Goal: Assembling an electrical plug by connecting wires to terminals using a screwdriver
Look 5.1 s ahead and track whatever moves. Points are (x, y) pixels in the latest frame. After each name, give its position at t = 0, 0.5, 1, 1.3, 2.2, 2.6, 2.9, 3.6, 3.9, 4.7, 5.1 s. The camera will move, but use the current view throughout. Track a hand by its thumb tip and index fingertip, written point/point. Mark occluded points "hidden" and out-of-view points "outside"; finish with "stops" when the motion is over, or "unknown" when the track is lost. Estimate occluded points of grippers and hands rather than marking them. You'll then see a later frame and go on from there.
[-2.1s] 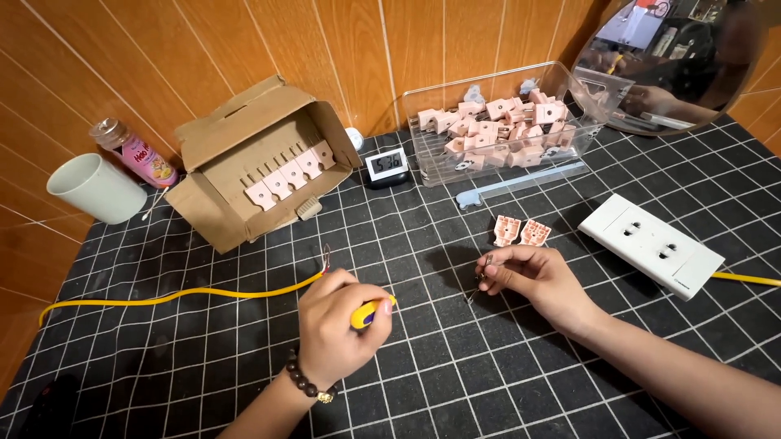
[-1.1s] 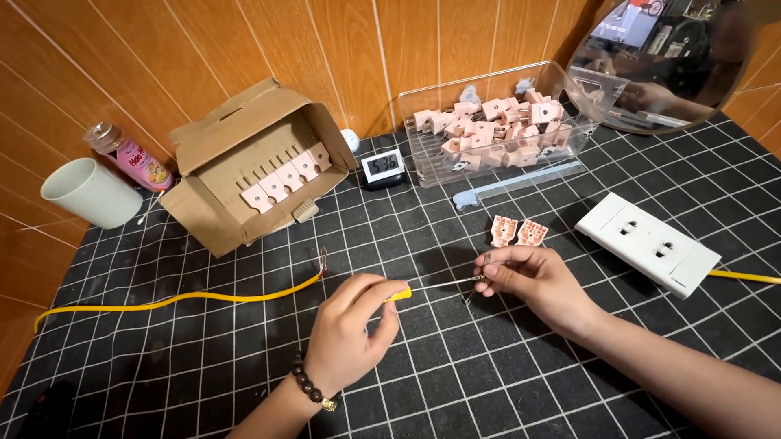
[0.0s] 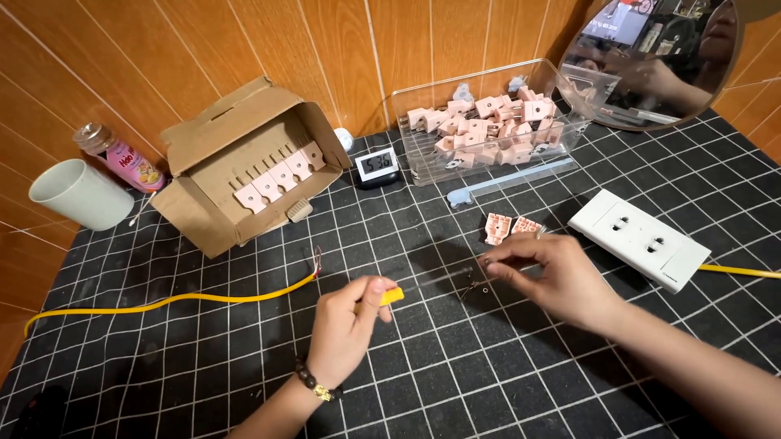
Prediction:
yellow and blue screwdriver: (394, 295) (388, 293) (392, 303) (390, 291) (396, 308) (406, 312) (403, 309) (408, 302) (408, 308) (407, 299) (436, 339)
metal plug pin: (466, 290) (466, 290) (471, 278) (474, 270) (488, 282) (489, 283) (485, 273) (487, 267) (486, 268) (489, 263) (492, 254)
left hand: (380, 286)/(398, 287) (373, 282)/(391, 286) (378, 289)/(395, 294) (386, 294)/(393, 282) (398, 311)/(409, 303) (401, 321)/(417, 314) (397, 311)/(406, 299) (406, 308)/(409, 292) (394, 301)/(408, 305) (400, 299)/(410, 297) (400, 315)/(402, 300)
right hand: (491, 275)/(482, 264) (507, 285)/(489, 276) (482, 305)/(469, 297) (483, 277)/(468, 264) (492, 274)/(493, 279) (491, 275)/(492, 279) (486, 280)/(487, 282) (486, 275)/(487, 277) (485, 276)/(486, 279) (487, 269)/(484, 269) (491, 260)/(488, 257)

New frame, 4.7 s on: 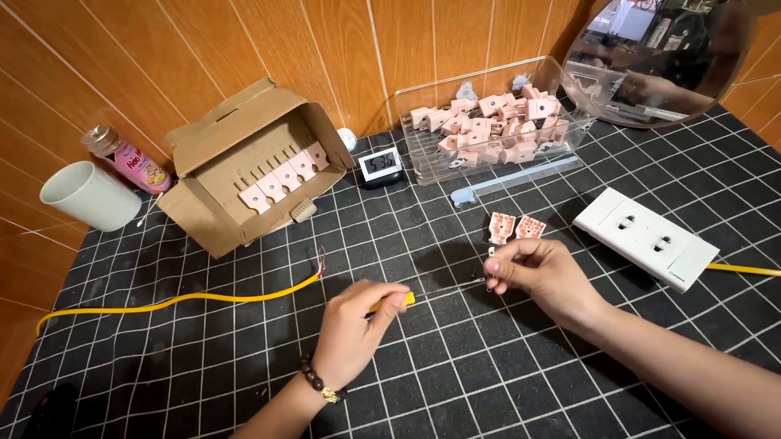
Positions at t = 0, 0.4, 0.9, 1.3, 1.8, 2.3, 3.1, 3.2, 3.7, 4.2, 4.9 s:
yellow and blue screwdriver: (408, 299) (437, 339) (437, 339) (437, 339) (437, 339) (437, 339) (437, 339) (437, 339) (395, 287) (399, 305) (405, 299)
yellow electrical cable: (185, 296) (185, 296) (196, 288) (236, 324) (237, 321) (240, 324) (244, 324) stops
metal plug pin: (491, 262) (494, 253) (488, 260) (474, 294) (470, 303) (477, 306) (485, 264) (489, 259) (484, 263) (480, 275) (477, 278)
left hand: (402, 299)/(412, 297) (402, 315)/(404, 299) (321, 267)/(322, 261) (433, 333)/(437, 322) (429, 335)/(433, 323) (432, 341)/(436, 333) (433, 340)/(428, 329) (430, 351)/(419, 330) (392, 298)/(397, 279) (389, 300)/(401, 307) (405, 313)/(410, 296)
right hand: (490, 268)/(487, 269) (493, 259)/(491, 256) (488, 260)/(483, 255) (481, 293)/(472, 286) (478, 303)/(468, 296) (479, 304)/(471, 300) (489, 268)/(482, 271) (494, 260)/(487, 262) (489, 264)/(484, 263) (484, 272)/(480, 276) (481, 275)/(478, 277)

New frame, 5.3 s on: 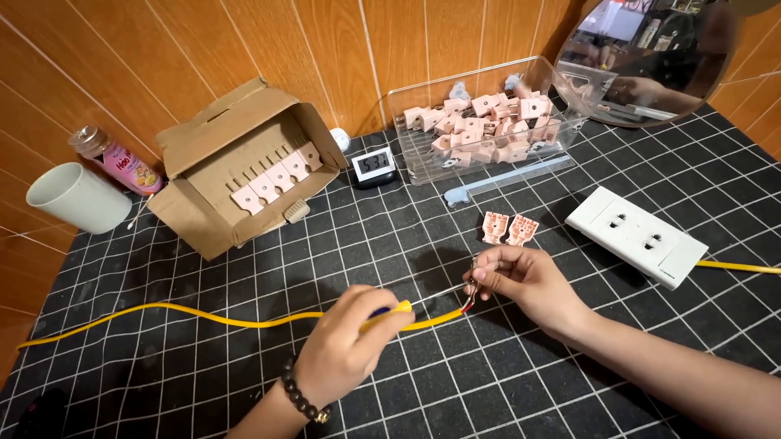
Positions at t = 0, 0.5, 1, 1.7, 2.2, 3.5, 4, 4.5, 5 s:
yellow and blue screwdriver: (402, 309) (403, 309) (379, 287) stops
yellow electrical cable: (242, 323) (243, 326) (238, 329) (237, 333) (231, 331) (239, 344) stops
metal plug pin: hidden hidden hidden (509, 269) hidden (470, 282) (469, 282) (467, 285) (474, 277)
metal plug pin: (472, 277) (475, 279) (469, 286) (452, 263) (437, 258) (458, 266) (455, 265) (451, 265) (449, 260)
left hand: (397, 319)/(403, 306) (402, 315)/(413, 309) (380, 294)/(381, 281) (426, 333)/(432, 323) (418, 328)/(429, 314) (422, 338)/(439, 313) (421, 339)/(438, 313) (417, 336)/(434, 312) (417, 328)/(430, 306)
right hand: (475, 277)/(471, 276) (475, 277)/(472, 280) (472, 279)/(467, 281) (497, 260)/(487, 254) (504, 277)/(498, 270) (479, 288)/(468, 281) (481, 277)/(476, 276) (477, 286)/(469, 275) (481, 280)/(468, 274)

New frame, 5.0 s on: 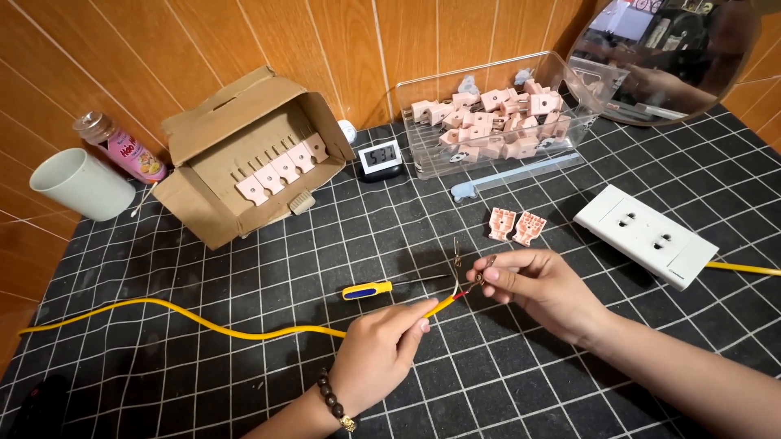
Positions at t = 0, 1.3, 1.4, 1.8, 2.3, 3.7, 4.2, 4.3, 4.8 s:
yellow and blue screwdriver: (386, 287) (394, 297) (394, 297) (400, 296) (402, 300) (381, 283) stops
yellow electrical cable: (243, 335) (240, 321) (240, 322) (239, 321) (237, 319) (239, 321) (235, 322) (231, 321) (221, 322)
metal plug pin: (481, 273) (471, 284) (470, 284) (472, 283) (473, 284) (477, 283) (459, 264) (450, 253) (412, 222)
metal plug pin: (456, 255) (462, 270) (462, 270) (462, 268) (463, 269) (462, 263) (451, 255) (445, 247) (406, 214)
pink plug casing half: (528, 227) (528, 227) (528, 227) (528, 227) (528, 227) (528, 227) (523, 232) (523, 233) (511, 252)
left hand: (423, 323)/(436, 301) (384, 287)/(394, 292) (384, 288)/(393, 294) (399, 308)/(404, 300) (396, 309)/(402, 293) (428, 331)/(433, 318) (423, 321)/(427, 311) (419, 316)/(423, 309) (397, 294)/(403, 285)
right hand: (488, 276)/(475, 270) (481, 286)/(469, 280) (480, 287)/(468, 281) (479, 284)/(468, 279) (480, 284)/(469, 279) (490, 284)/(475, 276) (515, 243)/(523, 222) (516, 244)/(522, 223) (513, 256)/(498, 238)

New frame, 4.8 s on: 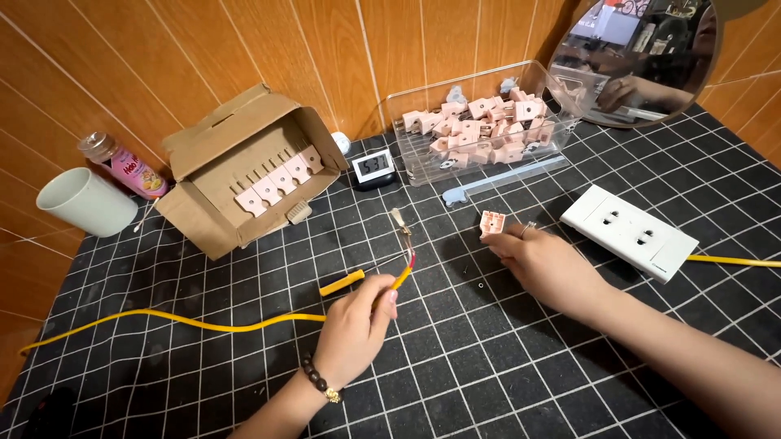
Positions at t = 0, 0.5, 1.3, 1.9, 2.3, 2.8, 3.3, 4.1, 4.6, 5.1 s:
yellow electrical cable: (223, 328) (242, 348) (246, 361) (251, 368) (250, 365) (245, 366) (244, 367) (257, 370) (243, 373) (239, 368)
metal plug pin: (404, 227) (452, 246) (479, 272) (487, 265) (475, 275) hidden hidden (463, 326) (459, 318) hidden
metal plug pin: (398, 219) (445, 239) (466, 269) (471, 261) (462, 272) hidden hidden (448, 329) (443, 319) hidden
pink plug casing half: (500, 252) (485, 274) (473, 279) (475, 279) (468, 289) (455, 340) (453, 349) (461, 347) (455, 338) (461, 342)
pink plug casing half: (492, 223) (492, 223) (492, 223) (492, 223) (492, 223) (492, 223) (492, 223) (438, 268) (403, 298) (451, 323)
left hand: (391, 296)/(397, 287) (420, 327)/(436, 296) (413, 331)/(439, 310) (423, 337)/(450, 315) (434, 342)/(447, 320) (444, 320)/(449, 313) (447, 327)/(452, 319) (500, 251)/(507, 229) (414, 312)/(402, 293) (448, 343)/(451, 315)
right hand: (503, 256)/(487, 240) (476, 273)/(458, 267) (469, 294)/(450, 273) (477, 268)/(452, 265) (466, 287)/(446, 287) (447, 333)/(430, 345) (442, 351)/(434, 359) (452, 349)/(441, 357) (445, 338)/(435, 346) (448, 330)/(440, 341)

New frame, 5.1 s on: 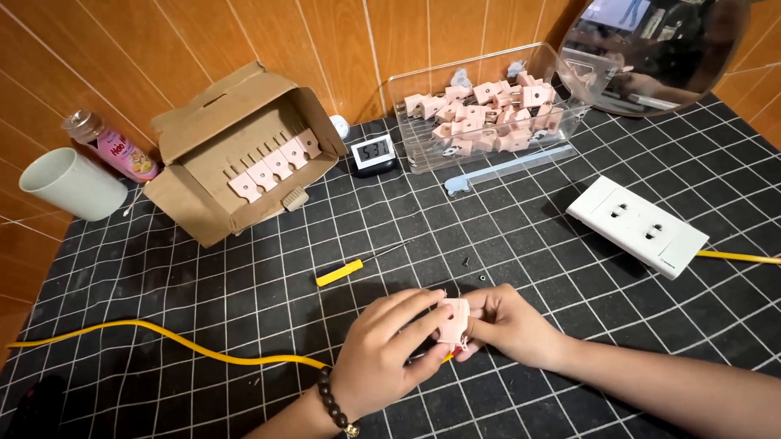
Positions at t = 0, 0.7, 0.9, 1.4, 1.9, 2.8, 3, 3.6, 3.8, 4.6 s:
yellow electrical cable: (231, 360) (232, 346) (231, 345) (230, 342) (231, 353) (226, 343) (224, 340) (223, 339) (223, 342) (205, 340)
pink plug casing half: (461, 337) (458, 316) (460, 317) (448, 379) outside (457, 307) (457, 310) (452, 308) (451, 312) (431, 296)
pink plug casing half: (453, 320) (455, 309) (458, 309) (449, 372) outside (456, 299) (455, 304) (451, 302) (449, 307) (422, 294)
left hand: (448, 340)/(453, 310) (450, 337)/(452, 306) (450, 335)/(455, 310) (429, 289)/(439, 270) (464, 323)/(471, 309) (434, 302)/(439, 297) (448, 314)/(451, 313) (449, 319)/(439, 271) (445, 316)/(436, 269) (423, 298)/(409, 257)
right hand: (448, 324)/(440, 334) (443, 337)/(434, 318) (444, 331)/(435, 313) (451, 375)/(428, 355) outside/(429, 427) (446, 327)/(430, 302) (445, 332)/(430, 288) (446, 330)/(453, 248) (445, 332)/(450, 250) (450, 307)/(449, 299)

